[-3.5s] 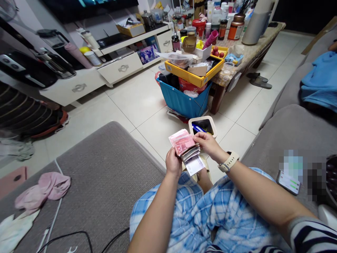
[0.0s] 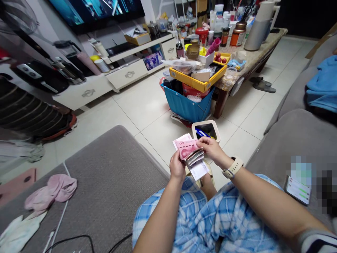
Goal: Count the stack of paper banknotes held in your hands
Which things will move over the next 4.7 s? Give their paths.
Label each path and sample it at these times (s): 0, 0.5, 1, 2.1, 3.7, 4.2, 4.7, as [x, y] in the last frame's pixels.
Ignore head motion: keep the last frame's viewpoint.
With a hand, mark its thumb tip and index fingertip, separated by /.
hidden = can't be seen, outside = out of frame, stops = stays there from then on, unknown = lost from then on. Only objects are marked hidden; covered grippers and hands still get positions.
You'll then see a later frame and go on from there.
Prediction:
stack of paper banknotes: [191, 155] [191, 156] [191, 155] [192, 155] [189, 158] [189, 160] [189, 162]
left hand: [180, 150]/[184, 149] [181, 151]/[184, 150] [180, 151]/[184, 151] [181, 150]/[185, 150] [179, 154]/[183, 153] [178, 155]/[182, 154] [180, 154]/[187, 155]
right hand: [197, 143]/[199, 146] [195, 144]/[199, 147] [195, 143]/[198, 147] [196, 144]/[199, 147] [202, 180]/[181, 164] unknown

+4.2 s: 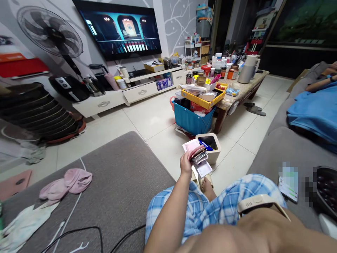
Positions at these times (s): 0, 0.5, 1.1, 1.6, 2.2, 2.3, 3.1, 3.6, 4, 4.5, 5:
left hand: [189, 152]/[192, 152] [191, 152]/[196, 153] [197, 151]/[198, 152] [193, 150]/[196, 151] [194, 151]/[197, 152] [195, 151]/[197, 152] [197, 151]/[198, 153] [193, 151]/[196, 154] [194, 151]/[196, 153] stops

